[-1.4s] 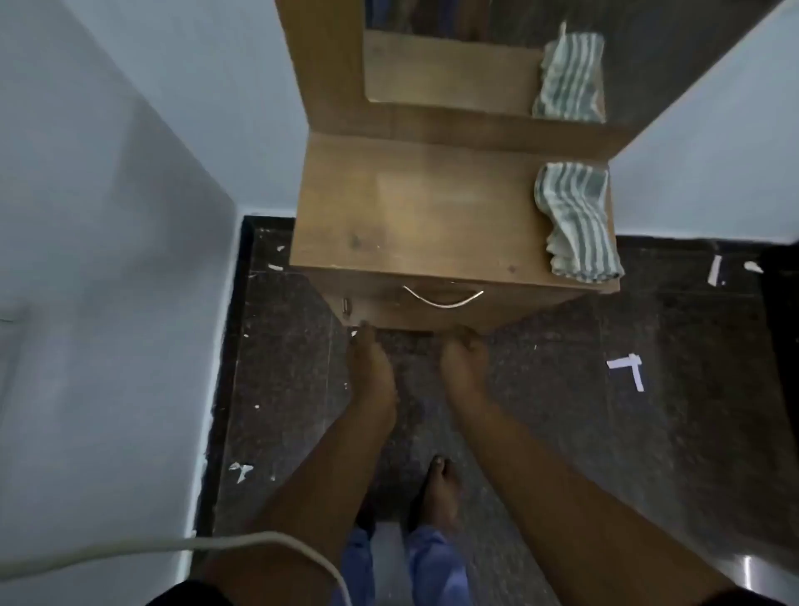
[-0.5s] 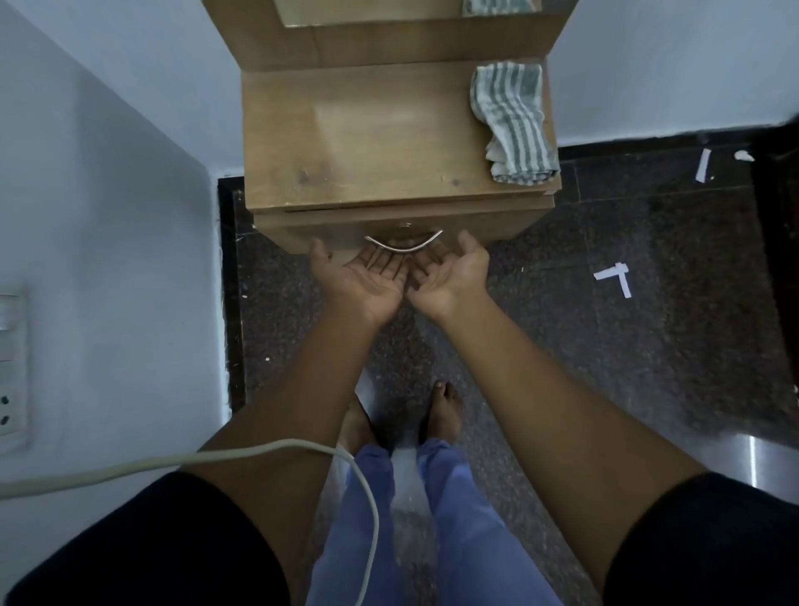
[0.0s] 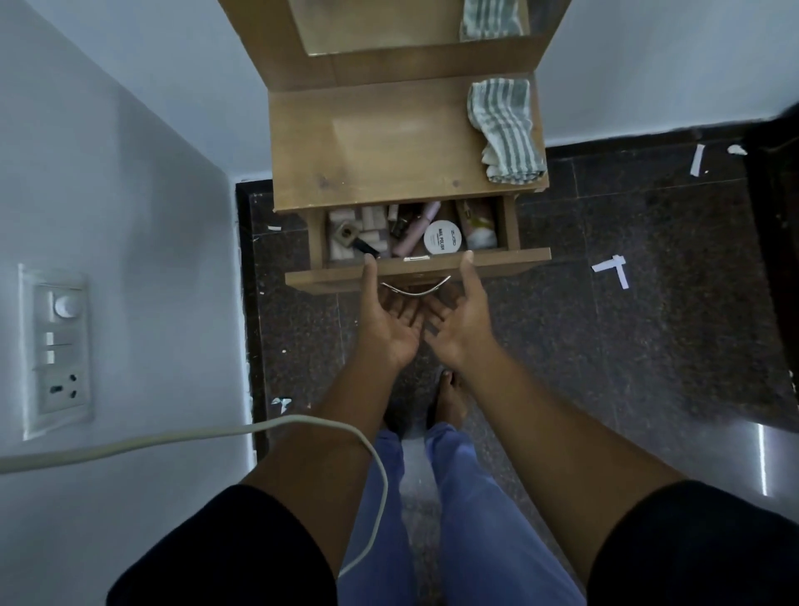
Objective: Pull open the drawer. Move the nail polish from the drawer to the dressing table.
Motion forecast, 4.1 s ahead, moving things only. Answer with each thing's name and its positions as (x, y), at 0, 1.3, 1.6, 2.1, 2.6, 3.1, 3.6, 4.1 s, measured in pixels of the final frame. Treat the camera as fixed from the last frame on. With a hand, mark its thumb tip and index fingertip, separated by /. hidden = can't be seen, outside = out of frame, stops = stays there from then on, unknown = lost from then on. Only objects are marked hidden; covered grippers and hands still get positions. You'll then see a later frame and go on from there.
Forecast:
wooden drawer: (415, 244) (417, 293) stops
black nail polish bottle with pale blue label: hidden (373, 262) (373, 262) (373, 262) (375, 263) (378, 263) (341, 185) (289, 90)
clear gold nail polish with patterned cap: hidden (407, 258) (407, 258) (407, 258) (394, 227) (380, 189) (362, 144) (320, 74)
left hand: (382, 257)/(414, 272) (392, 348)/(413, 361) (398, 345)/(424, 366) (426, 292)/(425, 325) (360, 269)/(375, 252) (374, 271)/(376, 260) (344, 193)/(336, 174) (293, 94)/(282, 81)
right hand: (461, 256)/(424, 275) (439, 349)/(430, 360) (439, 349)/(430, 361) (423, 295)/(432, 315) (403, 241)/(414, 243) (397, 252)/(415, 235) (361, 158)/(364, 143) (319, 98)/(320, 82)

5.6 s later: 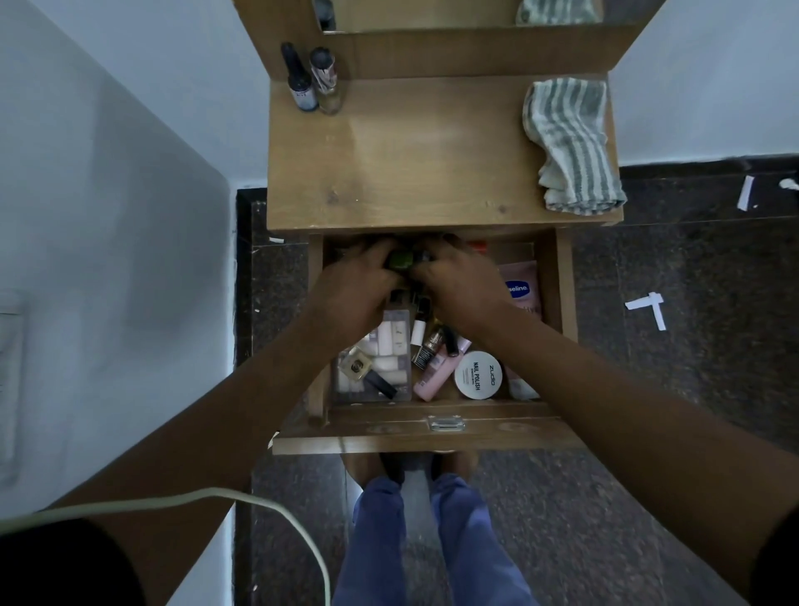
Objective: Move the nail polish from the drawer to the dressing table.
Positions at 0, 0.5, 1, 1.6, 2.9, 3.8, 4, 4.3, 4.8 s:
green nail polish with black cap: (399, 261) (398, 263) (396, 280) (319, 132) (292, 97) stops
blue nail polish with grey cap: (422, 259) (422, 260) (420, 260) (371, 111) (355, 63) stops
small peach nail polish with square black cap: (355, 256) (355, 256) (355, 256) (355, 256) (355, 256) hidden hidden hidden (387, 272)
left hand: (376, 293)/(404, 277) (380, 296)/(409, 281) (380, 284)/(401, 261) (317, 126)/(314, 98) (287, 140)/(252, 111) (353, 293)/(371, 277) (356, 301)/(372, 294) (366, 298)/(379, 289) (394, 280)/(396, 250)
right hand: (437, 293)/(416, 277) (432, 288)/(420, 276) (428, 273)/(424, 254) (374, 117)/(372, 98) (389, 127)/(397, 95) (445, 320)/(439, 298) (456, 336)/(433, 306) (455, 337)/(423, 304) (459, 330)/(420, 294)

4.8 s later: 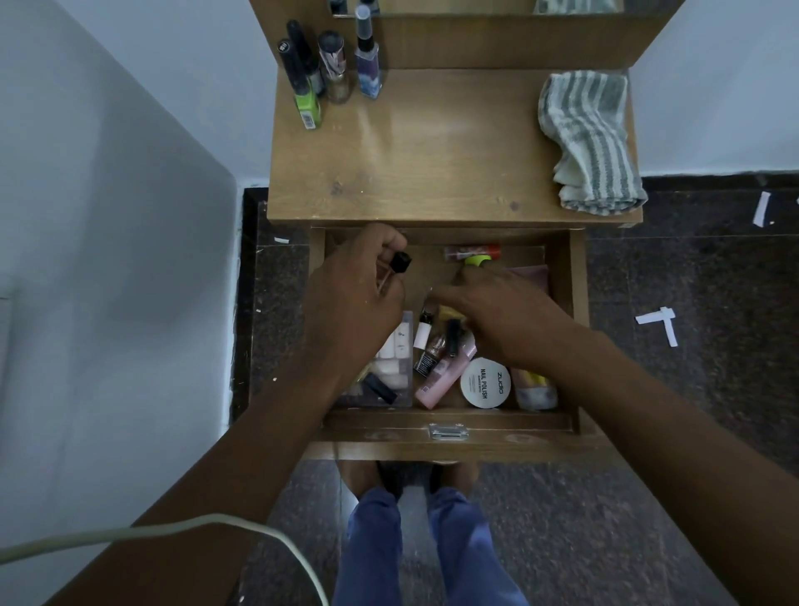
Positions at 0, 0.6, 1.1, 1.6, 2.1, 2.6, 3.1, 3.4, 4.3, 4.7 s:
small peach nail polish with square black cap: (392, 269) (337, 151) (349, 104) stops
yellow nail polish with black cap: (452, 325) (412, 150) (373, 83) (366, 95) stops
dark nail polish with white cap: (424, 326) (424, 326) (424, 326) (424, 326) (424, 326) (424, 326) (428, 308) (428, 309) (387, 252) (335, 140)
pink and red lip balm tube: (472, 252) (472, 252) (472, 252) (472, 252) (472, 252) (472, 252) (472, 252) (466, 245) (439, 216) (417, 83)
left hand: (399, 276)/(403, 244) (337, 156)/(323, 116) (343, 102)/(335, 73) (335, 98)/(332, 65) (332, 96)/(322, 59) (372, 200)/(369, 189) (437, 314)/(419, 290) (445, 304)/(427, 287) (396, 243)/(387, 216) (344, 137)/(332, 117)
right hand: (465, 332)/(425, 293) (398, 195)/(403, 136) (362, 113)/(358, 74) (367, 118)/(358, 89) (366, 114)/(366, 97) (419, 208)/(422, 200) (468, 285)/(464, 269) (460, 285)/(461, 278) (434, 225)/(448, 212) (412, 79)/(434, 64)

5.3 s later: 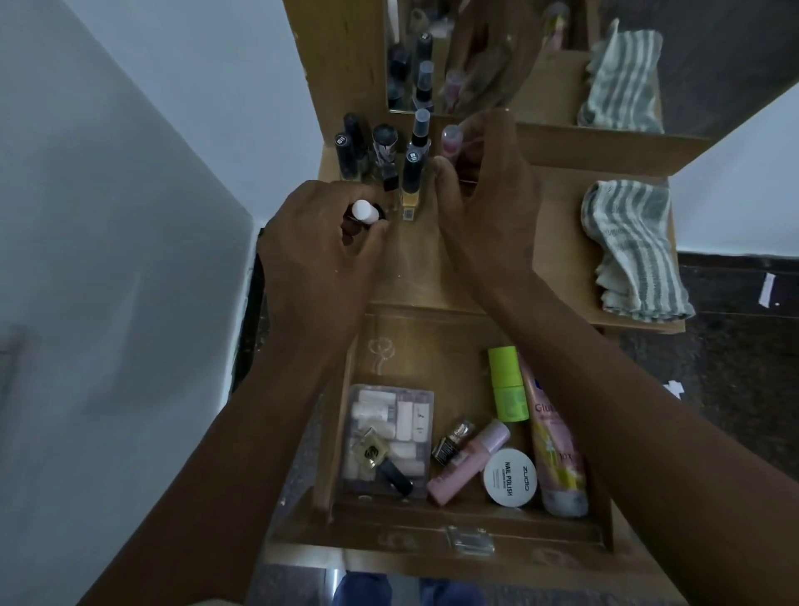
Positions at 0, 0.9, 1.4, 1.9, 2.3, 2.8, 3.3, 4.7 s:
beige nail polish with black cap: (383, 464) (383, 464) (389, 462) (394, 461) (410, 427) (403, 349) (335, 211) (345, 212)
copper nail polish with patterned cap: (453, 441) (453, 441) (452, 439) (449, 430) (454, 424) (449, 336) (410, 232) (380, 236)
left hand: (374, 216)/(367, 204) (382, 231)/(356, 213) (412, 453)/(431, 428) (385, 469)/(400, 442) (402, 438)/(418, 423) (408, 366)/(413, 337) (345, 228)/(329, 203) (327, 289)/(318, 264)
right hand: (447, 157)/(464, 143) (478, 216)/(496, 181) (461, 436)/(451, 422) (453, 437)/(441, 412) (474, 429)/(449, 405) (460, 358)/(458, 331) (405, 251)/(414, 229) (430, 295)/(433, 279)

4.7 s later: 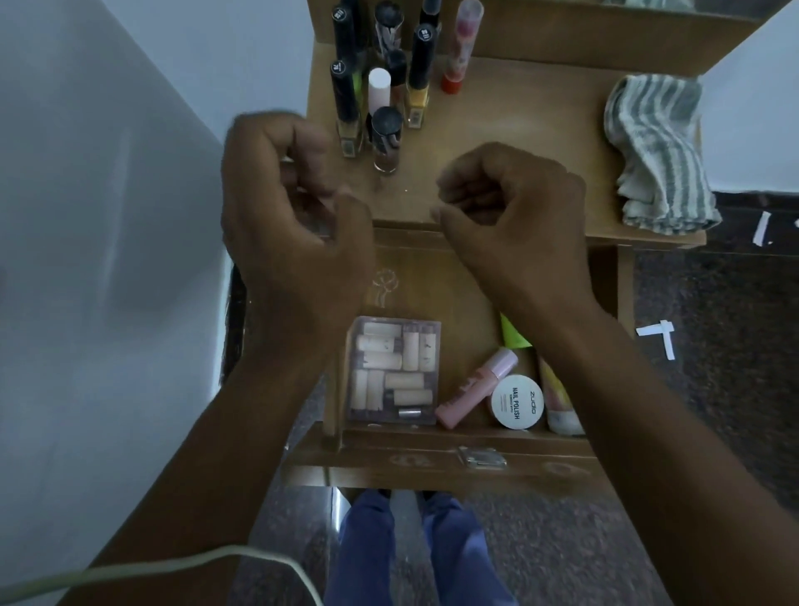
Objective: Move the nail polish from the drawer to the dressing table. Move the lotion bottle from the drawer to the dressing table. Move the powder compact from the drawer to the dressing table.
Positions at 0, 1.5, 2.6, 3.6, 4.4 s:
pink bottle with pale cap: (477, 389) (460, 350) (526, 42) (533, 18) (528, 29)
lime green bottle: (514, 330) (536, 308) (594, 35) (575, 32) (563, 40)
left hand: (331, 196)/(321, 163) (469, 367)/(455, 347) (526, 62)/(504, 36) (506, 85)/(507, 62) (483, 381)/(487, 360)
right hand: (444, 205)/(447, 186) (505, 318)/(525, 284) (559, 61)/(585, 22) (564, 71)/(578, 55) (520, 374)/(515, 359)

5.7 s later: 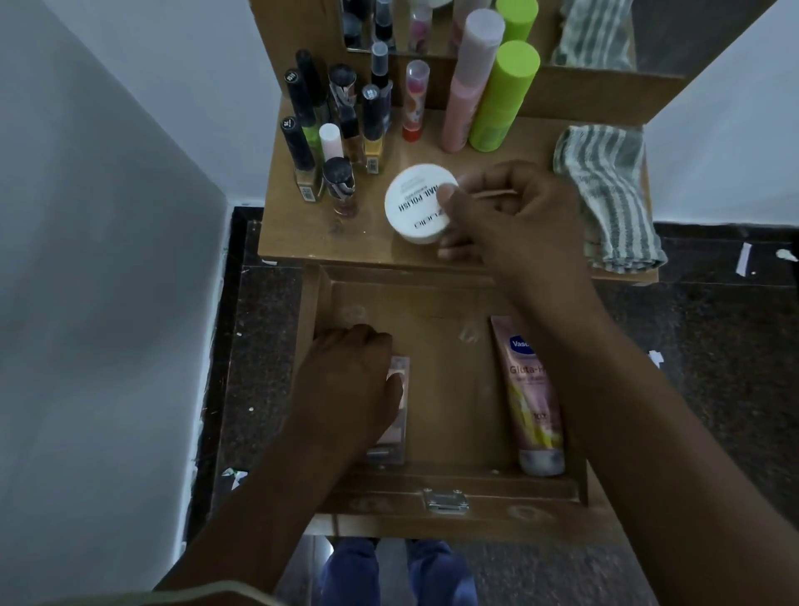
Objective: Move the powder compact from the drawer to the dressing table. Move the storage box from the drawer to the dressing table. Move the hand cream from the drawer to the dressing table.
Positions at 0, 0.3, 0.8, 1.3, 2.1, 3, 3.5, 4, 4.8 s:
round white jar: (422, 202) (415, 179) stops
clear plastic storage box: (378, 410) (379, 410) (377, 411) (396, 371) (505, 246) (513, 210) (514, 199) stops
pink Vaseline tube: (529, 394) (529, 394) (529, 394) (529, 394) (529, 394) (529, 394) (529, 394) (539, 367) (471, 368)
left hand: (395, 384)/(381, 368) (398, 375)/(390, 355) (380, 369)/(394, 356) (398, 309)/(417, 305) (492, 325)/(449, 241) (471, 272)/(465, 234) (473, 261)/(468, 229) (492, 387)/(496, 369) (470, 409)/(466, 408)
right hand: (447, 192)/(460, 195) (438, 170)/(447, 179) (440, 196)/(440, 184) (448, 368)/(451, 337) (552, 290)/(570, 254) (558, 276)/(577, 247) (575, 283)/(595, 252) (510, 397)/(520, 367) (472, 404)/(493, 349)

